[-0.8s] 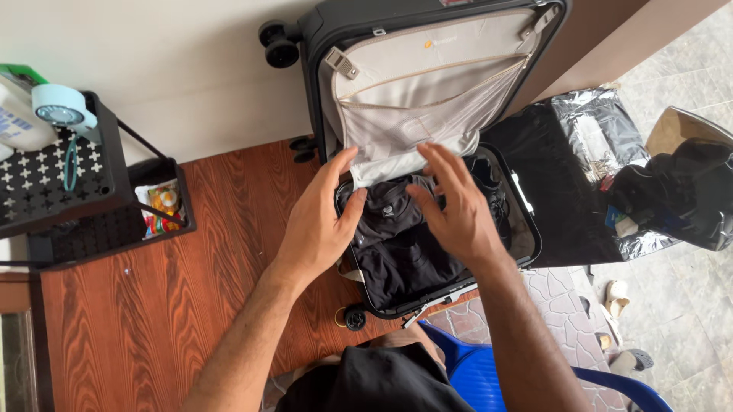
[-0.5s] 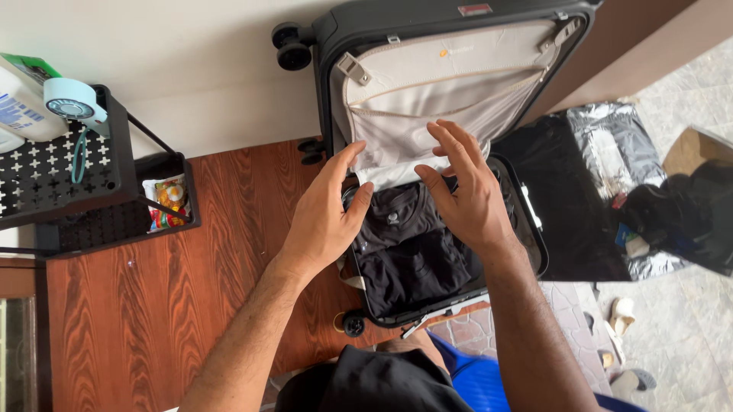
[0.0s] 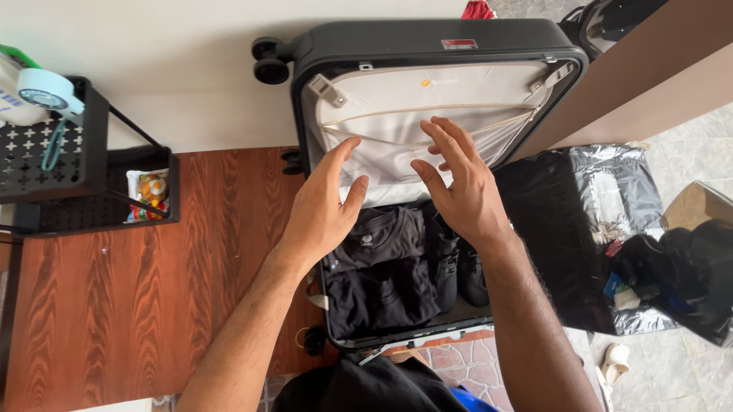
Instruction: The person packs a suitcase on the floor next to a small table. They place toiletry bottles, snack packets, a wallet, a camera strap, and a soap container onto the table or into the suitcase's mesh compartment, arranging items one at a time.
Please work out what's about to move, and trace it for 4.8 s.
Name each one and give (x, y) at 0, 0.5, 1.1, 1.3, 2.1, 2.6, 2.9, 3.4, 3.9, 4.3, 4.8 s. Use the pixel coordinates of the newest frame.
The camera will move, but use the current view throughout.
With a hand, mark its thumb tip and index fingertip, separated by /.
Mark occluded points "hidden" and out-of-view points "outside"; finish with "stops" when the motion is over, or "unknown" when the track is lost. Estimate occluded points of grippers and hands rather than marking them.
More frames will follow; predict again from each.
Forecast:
white soap container with orange label and rubber band: (412, 162) (412, 162) (412, 162) (410, 171) (398, 140) (384, 230) (359, 250) (303, 281) (264, 299) (231, 316) (233, 322)
left hand: (366, 179)/(356, 139) (389, 182)/(381, 144) (383, 182)/(375, 156) (384, 181)/(377, 157) (408, 195)/(374, 154) (382, 247)/(366, 215) (358, 269)/(339, 235) (291, 294)/(289, 261) (243, 308)/(235, 268) (216, 319)/(223, 279) (221, 338)/(219, 288)
right hand: (413, 164)/(424, 123) (437, 120)/(433, 110) (413, 148)/(416, 135) (418, 161)/(413, 145) (427, 147)/(427, 127) (396, 232)/(397, 199) (374, 252)/(373, 241) (310, 290)/(312, 244) (263, 306)/(274, 279) (220, 322)/(237, 289) (209, 320)/(226, 280)

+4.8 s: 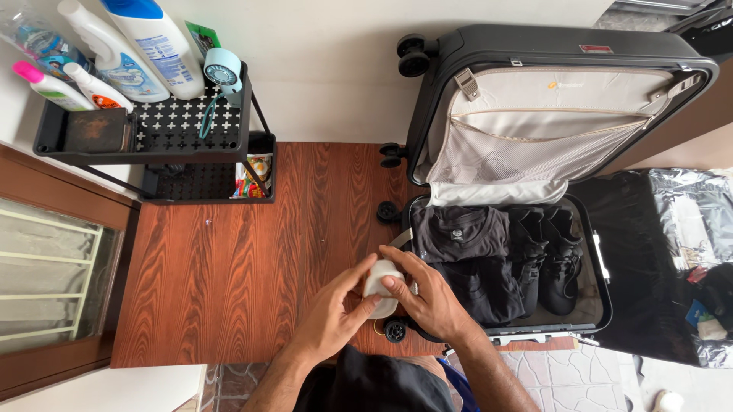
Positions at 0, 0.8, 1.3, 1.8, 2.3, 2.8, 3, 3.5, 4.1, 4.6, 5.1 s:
white soap container with orange label and rubber band: (384, 287) (394, 269) (379, 261) (381, 244) (376, 238) (364, 228) (367, 232) (363, 229) (360, 223) (354, 222) (359, 226)
left hand: (380, 298)/(371, 255) (384, 283)/(380, 248) (366, 276)/(367, 249) (373, 259)/(365, 225) (371, 255)/(355, 218) (365, 242)/(353, 203) (363, 245)/(355, 215) (357, 248)/(349, 214) (358, 246)/(351, 210) (353, 244)/(347, 209) (355, 237)/(348, 205)
right hand: (383, 277)/(383, 247) (394, 271)/(398, 236) (397, 273)/(396, 245) (391, 263)/(398, 228) (382, 257)/(380, 223) (372, 253)/(374, 212) (381, 249)/(375, 215) (379, 244)/(373, 209) (386, 232)/(394, 225) (376, 231)/(386, 215) (370, 239)/(373, 210)

